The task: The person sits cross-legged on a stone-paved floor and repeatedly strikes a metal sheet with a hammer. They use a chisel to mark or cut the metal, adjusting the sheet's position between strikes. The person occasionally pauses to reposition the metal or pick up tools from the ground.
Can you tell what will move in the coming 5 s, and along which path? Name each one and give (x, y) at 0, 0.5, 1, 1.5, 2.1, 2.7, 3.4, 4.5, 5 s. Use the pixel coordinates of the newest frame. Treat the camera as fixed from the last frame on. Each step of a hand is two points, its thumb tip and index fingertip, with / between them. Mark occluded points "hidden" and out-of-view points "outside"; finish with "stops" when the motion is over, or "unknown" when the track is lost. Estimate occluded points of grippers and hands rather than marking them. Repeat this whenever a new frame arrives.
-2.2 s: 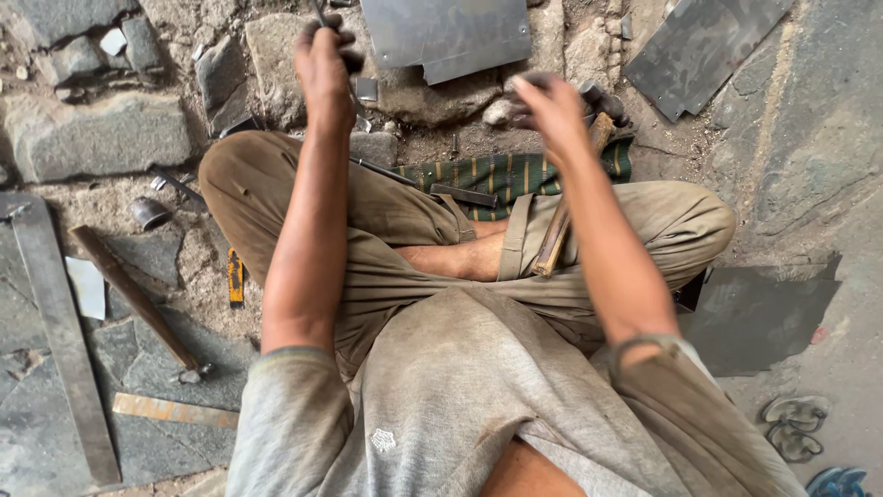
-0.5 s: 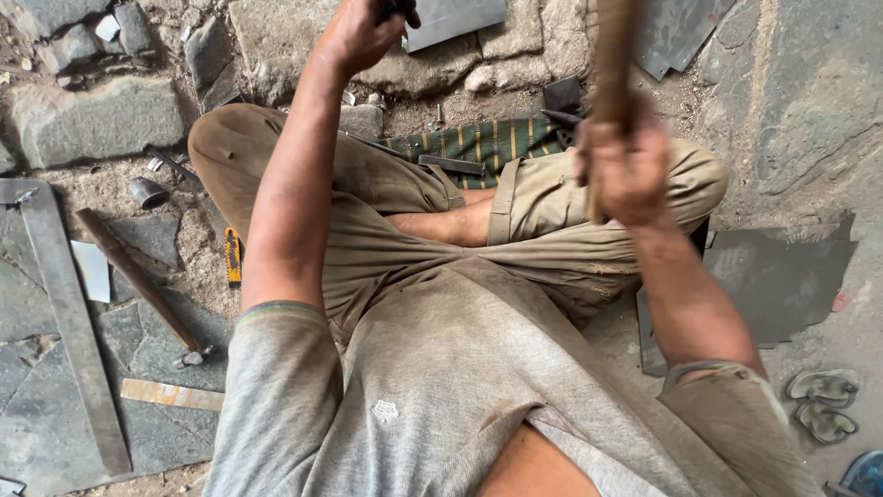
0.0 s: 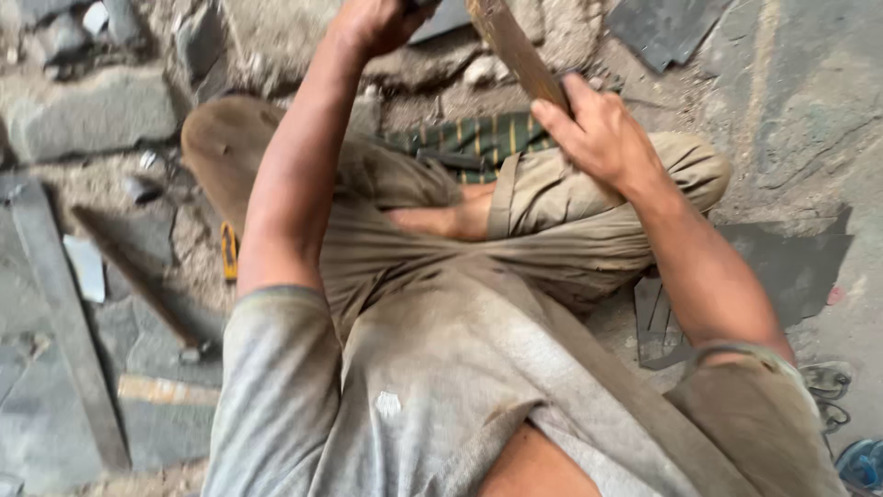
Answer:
ball-peen hammer with light wooden handle: (516, 52) (529, 64) (531, 71) outside (500, 37) (512, 128) (510, 131) (575, 79) (529, 57)
thin steel punch chisel: (418, 4) (407, 13) outside hidden hidden outside outside outside outside
notched grey metal sheet with punched holes: (444, 17) (444, 17) outside outside outside outside outside outside outside
left hand: (428, 15)/(425, 9) (422, 12)/(419, 10) outside outside outside outside (319, 3)/(314, 9) (434, 2)/outside (424, 3)/outside
right hand: (541, 108)/(557, 115) (546, 111)/(552, 121) (535, 114)/(531, 124) (553, 52)/(562, 40) (511, 93)/(508, 113) (521, 133)/(502, 163) (520, 130)/(502, 161) (578, 133)/(566, 148) (547, 110)/(552, 123)

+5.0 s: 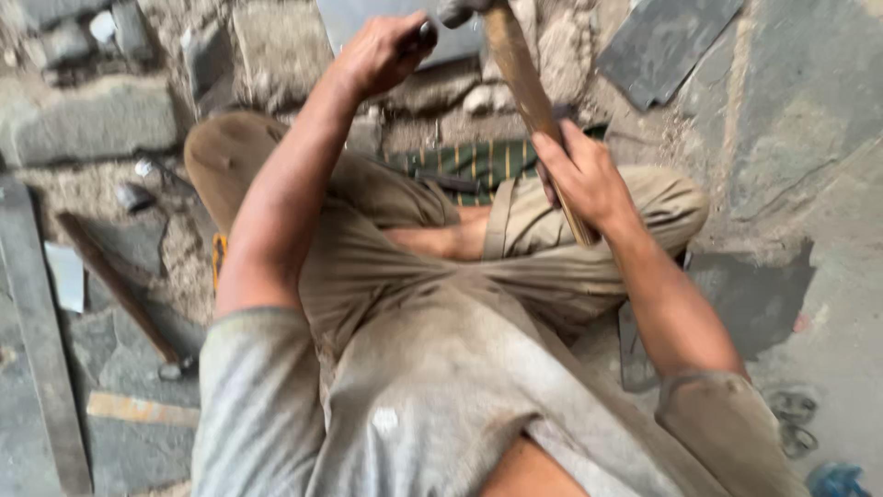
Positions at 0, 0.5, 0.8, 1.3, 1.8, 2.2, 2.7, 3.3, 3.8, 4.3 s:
ball-peen hammer with light wooden handle: (531, 99) (550, 107) (536, 119) (591, 27) (467, 64) (491, 73) (512, 139) (513, 145) (513, 146) (523, 153)
thin steel punch chisel: (422, 34) (426, 7) (318, 24) outside outside outside (301, 31) (298, 34) (299, 41) (276, 30)
notched grey metal sheet with punched holes: (393, 17) (393, 17) (402, 6) outside outside outside (379, 15) (381, 21) (382, 25) (398, 20)
left hand: (433, 46)/(431, 34) (430, 24)/(427, 6) (348, 25)/(311, 25) outside outside outside (335, 31)/(313, 26) (335, 31)/(316, 25) (328, 42)/(311, 43) (300, 30)/(251, 26)
right hand: (545, 146)/(548, 158) (558, 151)/(550, 165) (542, 150)/(530, 167) (575, 119)/(559, 103) (491, 111)/(501, 114) (499, 111)/(498, 130) (522, 144)/(504, 171) (521, 145)/(502, 171) (521, 145)/(503, 171) (533, 160)/(519, 188)

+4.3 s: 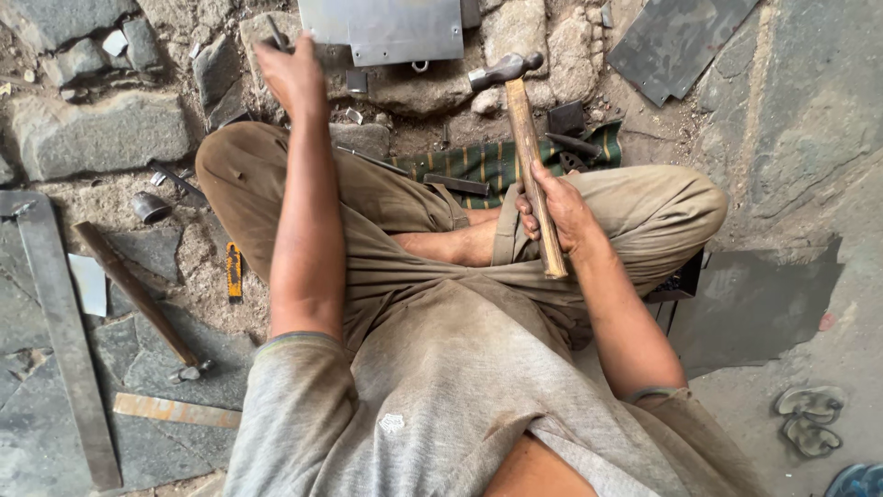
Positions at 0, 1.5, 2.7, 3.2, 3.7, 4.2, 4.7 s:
ball-peen hammer with light wooden handle: (528, 155) (556, 162) (725, 119) (522, 91) (569, 127) (564, 83) (482, 69)
thin steel punch chisel: (280, 39) (389, 32) (441, 39) (432, 42) (306, 14) (292, 10) (308, 27)
notched grey metal sheet with punched holes: (385, 23) (385, 23) (385, 23) (385, 23) (404, 10) outside outside
left hand: (304, 38)/(256, 36) (378, 15)/outside (453, 48)/(436, 44) (450, 48)/(436, 39) (339, 23)/(313, 32) (322, 11)/(319, 22) (344, 30)/(308, 41)
right hand: (538, 162)/(525, 190) (551, 181)/(538, 199) (604, 145)/(588, 132) (538, 146)/(551, 151) (568, 161)/(554, 176) (564, 139)/(551, 145) (491, 113)/(499, 106)

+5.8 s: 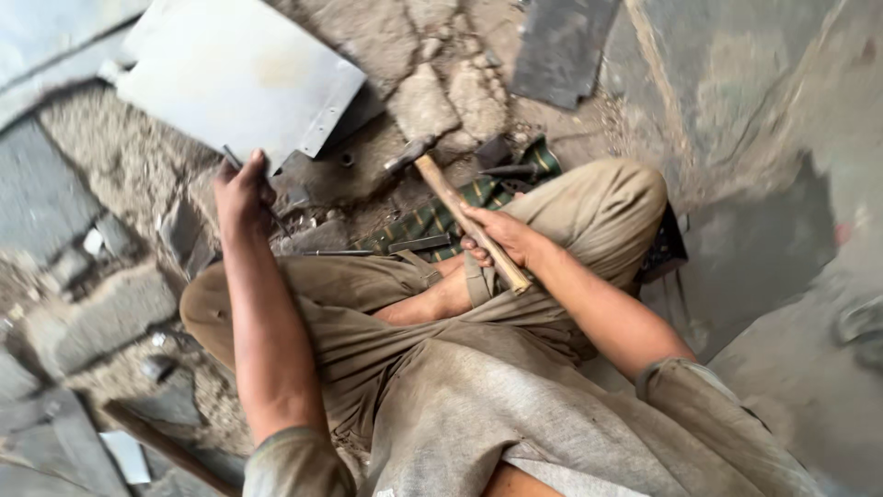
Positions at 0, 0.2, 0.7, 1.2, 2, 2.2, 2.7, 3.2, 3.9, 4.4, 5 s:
ball-peen hammer with light wooden handle: (453, 207) (454, 214) (468, 230) (473, 193) (461, 163) stops
thin steel punch chisel: (248, 179) (271, 164) (457, 65) (312, 300) (149, 356) (201, 348) (269, 372) (338, 307) hidden hidden (286, 267)
notched grey metal sheet with punched holes: (241, 72) (285, 28) (598, 21) stops
left hand: (258, 151)/(253, 153) (279, 130)/(270, 125) (481, 77)/(460, 80) (319, 300)/(302, 297) (162, 345)/(161, 335) (230, 342)/(221, 334) (290, 358)/(278, 356) (354, 303)/(337, 304) (251, 389)/(229, 391) outside (289, 259)/(296, 255)
right hand: (458, 206)/(453, 233) (451, 218)/(447, 235) (441, 218)/(438, 224) (456, 165)/(456, 178) (401, 268)/(366, 254) (394, 269)/(358, 255) (405, 259)/(358, 249) (405, 258)/(366, 247) (434, 78)/(434, 42) unknown

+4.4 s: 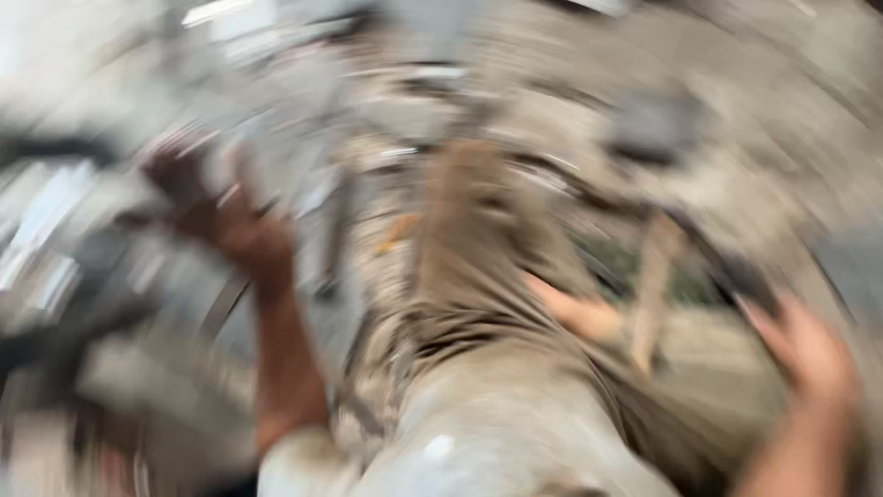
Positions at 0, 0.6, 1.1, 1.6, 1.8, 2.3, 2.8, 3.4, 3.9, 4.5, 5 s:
ball-peen hammer with light wooden handle: (654, 283) (654, 283) (654, 283) (654, 283) (654, 283) (654, 283) (654, 283) (654, 283) (654, 283) (654, 283) (709, 88)
thin steel punch chisel: hidden (474, 207) (513, 180) (477, 171) (452, 179) (464, 177) (475, 176) (503, 199) (511, 184) (551, 72) (577, 75)
notched grey metal sheet: outside outside outside outside outside outside outside outside (770, 383) (592, 57) (583, 69)
left hand: (250, 195)/(244, 151) (481, 204)/(487, 207) (531, 183)/(537, 178) (509, 170)/(518, 167) (471, 178)/(477, 172) (512, 174)/(516, 171) (482, 182)/(485, 179) (516, 206)/(526, 199) (513, 180)/(530, 162) (586, 65)/(555, 77) (594, 77)/(564, 83)

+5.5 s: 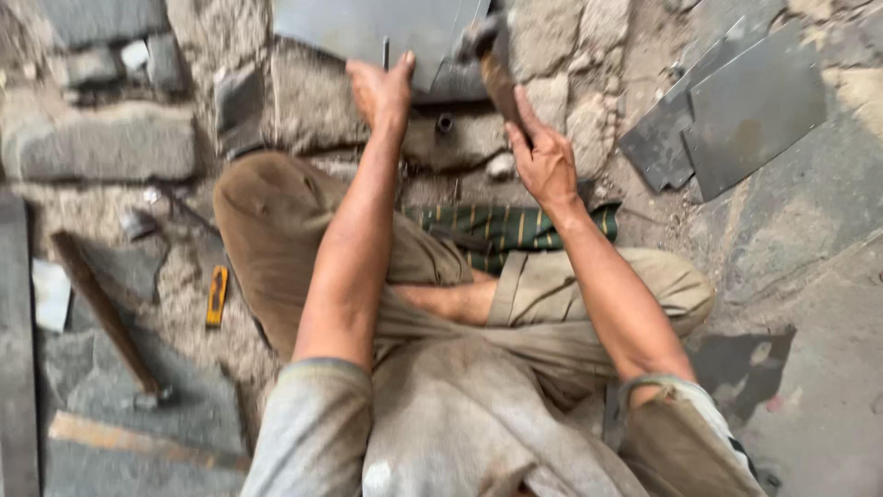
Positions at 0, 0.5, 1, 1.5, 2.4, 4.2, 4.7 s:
ball-peen hammer with light wooden handle: (502, 94) (493, 93) (480, 119) (611, 144) (491, 108) (513, 126) (519, 134)
thin steel punch chisel: (386, 58) (388, 58) (382, 49) (434, 45) hidden hidden hidden
notched grey metal sheet: (379, 28) (381, 29) (380, 24) (459, 1) (531, 49) hidden hidden
left hand: (407, 52)/(360, 64) (407, 50)/(357, 63) (406, 49)/(363, 61) (455, 43)/(442, 46) (429, 27)/(404, 25) unknown
right hand: (505, 129)/(519, 88) (494, 123)/(507, 81) (481, 150)/(492, 109) (598, 157)/(619, 114) (497, 140)/(507, 102) (511, 159)/(530, 120) (518, 162)/(536, 125)

